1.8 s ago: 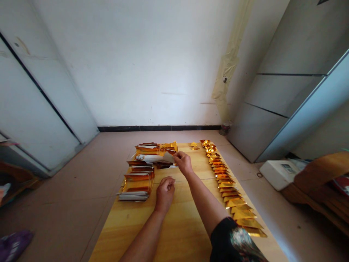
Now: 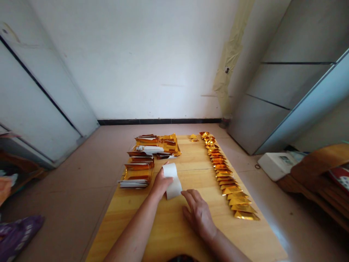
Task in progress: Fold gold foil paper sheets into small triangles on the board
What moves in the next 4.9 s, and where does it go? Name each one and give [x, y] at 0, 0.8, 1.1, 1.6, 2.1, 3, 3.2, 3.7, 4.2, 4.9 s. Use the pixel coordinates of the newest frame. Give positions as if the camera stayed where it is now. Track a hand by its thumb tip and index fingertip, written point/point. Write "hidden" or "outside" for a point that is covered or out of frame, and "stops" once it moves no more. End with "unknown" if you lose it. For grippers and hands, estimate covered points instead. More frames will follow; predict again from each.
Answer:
gold foil sheet with white back: [173, 181] [178, 186] [178, 185] [177, 182] [178, 184] [177, 181] [177, 181] [173, 194] [177, 197] [177, 196]
left hand: [172, 179]/[170, 163] [171, 184]/[172, 168] [168, 188]/[179, 185] [169, 185]/[174, 171] [173, 194]/[179, 188] [173, 194]/[180, 184] [173, 194]/[180, 184] [174, 205]/[177, 201] [174, 206]/[176, 204] [175, 203]/[178, 199]
right hand: [187, 207]/[179, 193] [180, 199]/[176, 201] [182, 195]/[178, 196] [182, 180]/[181, 184] [183, 179]/[182, 182] [183, 178]/[184, 178] [183, 178]/[184, 178] [179, 190]/[180, 192] [182, 189]/[180, 184] [181, 185]/[181, 185]

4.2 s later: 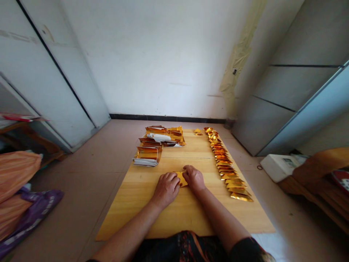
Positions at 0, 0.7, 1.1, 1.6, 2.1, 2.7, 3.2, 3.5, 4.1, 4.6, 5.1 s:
left hand: [178, 184]/[180, 183] [179, 183]/[182, 180] [178, 183]/[181, 179] [177, 183]/[181, 179] [175, 183]/[181, 178] [177, 190]/[181, 179] [177, 185]/[181, 178] [178, 189]/[181, 179] [176, 181]/[179, 180] [175, 173]/[177, 170] [175, 172]/[177, 164]
right hand: [186, 172]/[184, 169] [185, 169]/[184, 170] [182, 178]/[184, 168] [185, 183]/[182, 172] [190, 184]/[184, 172] [186, 184]/[184, 185] [184, 185]/[183, 185] [184, 183]/[184, 185] [184, 185]/[183, 183] [185, 172]/[183, 173] [185, 171]/[185, 168]

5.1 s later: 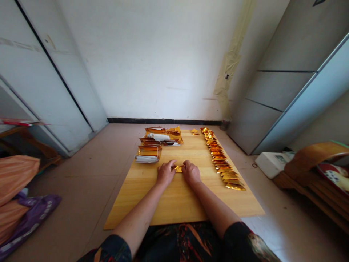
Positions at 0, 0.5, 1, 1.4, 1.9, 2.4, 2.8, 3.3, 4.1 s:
left hand: [174, 169]/[176, 161] [175, 169]/[177, 164] [176, 171]/[178, 172] [175, 171]/[178, 170] [175, 171]/[177, 170] [173, 171]/[177, 170] [173, 171]/[177, 170] [171, 172]/[176, 164] [172, 171]/[177, 166]

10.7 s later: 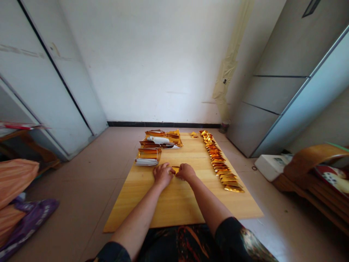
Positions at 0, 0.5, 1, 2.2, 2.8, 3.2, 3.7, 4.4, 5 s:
left hand: [172, 174]/[174, 173] [171, 175]/[174, 174] [170, 176]/[175, 171] [173, 178]/[172, 177] [174, 178]/[172, 173] [173, 178]/[173, 173] [170, 178]/[174, 177] [176, 181]/[175, 181] [176, 181]/[176, 181]
right hand: [177, 176]/[179, 173] [184, 177]/[182, 174] [188, 172]/[184, 170] [184, 174]/[182, 171] [186, 175]/[181, 171] [184, 176]/[181, 176] [185, 178]/[180, 178] [185, 180]/[181, 179] [183, 173]/[181, 165]

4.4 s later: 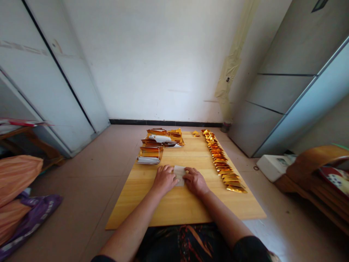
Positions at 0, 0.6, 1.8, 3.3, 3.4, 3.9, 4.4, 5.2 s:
right hand: [187, 179]/[182, 178] [184, 172]/[182, 164] [181, 180]/[178, 177] [182, 184]/[183, 182] [182, 183]/[183, 182] [184, 183]/[183, 183] [182, 178]/[183, 180] [182, 177]/[184, 179]

